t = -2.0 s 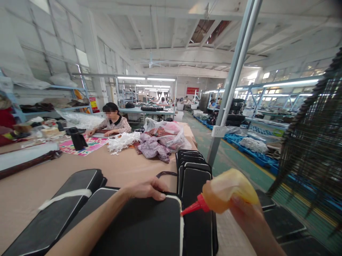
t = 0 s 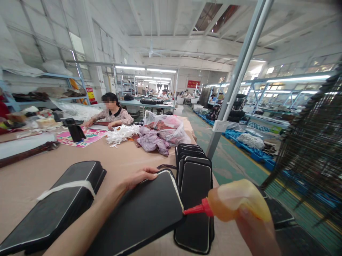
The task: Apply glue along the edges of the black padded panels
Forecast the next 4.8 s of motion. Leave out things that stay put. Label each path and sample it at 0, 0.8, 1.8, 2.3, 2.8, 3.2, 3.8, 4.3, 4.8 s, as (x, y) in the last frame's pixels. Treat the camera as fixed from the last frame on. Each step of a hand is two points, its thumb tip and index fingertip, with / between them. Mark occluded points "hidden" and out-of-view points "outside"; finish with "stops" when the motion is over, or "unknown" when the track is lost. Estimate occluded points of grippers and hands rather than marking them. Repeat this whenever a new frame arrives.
glue squeeze bottle with red nozzle: (234, 201) (231, 197) (222, 195) (219, 196) (216, 200) (213, 203) (209, 209) (210, 212) (209, 215)
black padded panel: (136, 217) (145, 207) (149, 204) (149, 206) (148, 212) (147, 214) (147, 217) (149, 214) (151, 213)
left hand: (159, 179)/(164, 177) (159, 174)/(160, 174) (158, 173)/(158, 174) (158, 172)/(157, 173) (158, 173)/(157, 173) (158, 172)/(157, 173) (158, 170)/(157, 171) stops
right hand: (239, 205)/(241, 188) (234, 197)/(232, 187) (222, 199)/(231, 188) (223, 200)/(228, 188) (216, 206)/(223, 196) (215, 207)/(220, 193) (214, 211)/(215, 196) (217, 215)/(220, 196) (215, 221)/(217, 198)

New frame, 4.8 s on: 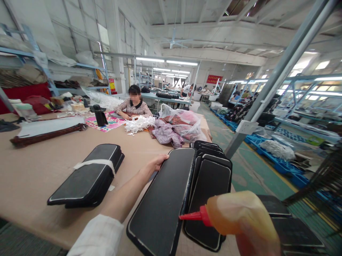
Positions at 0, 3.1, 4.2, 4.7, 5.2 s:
glue squeeze bottle with red nozzle: (234, 214) hidden (323, 208) (270, 183) (229, 170)
black padded panel: (166, 199) (172, 183) (173, 190) (167, 182) (158, 190)
left hand: (172, 160)/(172, 160) (178, 158)/(179, 156) (182, 160)/(183, 159) (169, 157)/(170, 156) (165, 155)/(166, 155)

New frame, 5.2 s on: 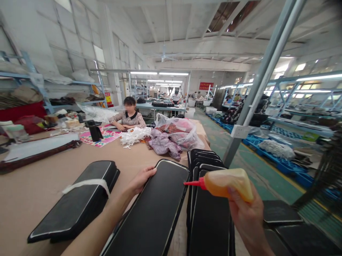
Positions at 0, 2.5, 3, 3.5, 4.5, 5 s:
glue squeeze bottle with red nozzle: (226, 184) hidden (211, 212) (245, 225) (280, 195) (284, 203)
black padded panel: (154, 212) (193, 175) (185, 184) (171, 186) (162, 213) (160, 216)
left hand: (160, 171)/(161, 170) (163, 195)/(168, 193) (194, 169)/(198, 154) (178, 169)/(188, 163) (166, 198)/(183, 190) (168, 199)/(185, 195)

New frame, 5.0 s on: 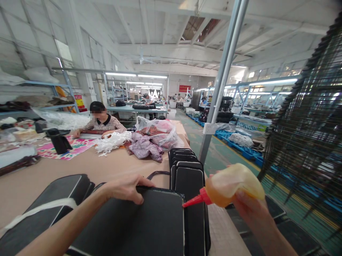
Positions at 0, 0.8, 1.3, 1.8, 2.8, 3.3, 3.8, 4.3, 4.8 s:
glue squeeze bottle with red nozzle: (231, 186) (230, 201) hidden hidden (235, 208) (228, 204) (219, 206) (211, 208) (205, 210)
black padded panel: (136, 225) (134, 230) (133, 230) (129, 227) (138, 220) (144, 218) (146, 218) (146, 222) (148, 218)
left hand: (139, 205)/(158, 196) (137, 205)/(156, 199) (136, 203)/(154, 197) (135, 202)/(153, 195) (139, 197)/(147, 187) (144, 198)/(151, 189) (146, 194)/(147, 187) (147, 192)/(147, 185) (149, 187)/(148, 184)
right hand: (238, 188)/(234, 165) (237, 206)/(227, 178) unknown

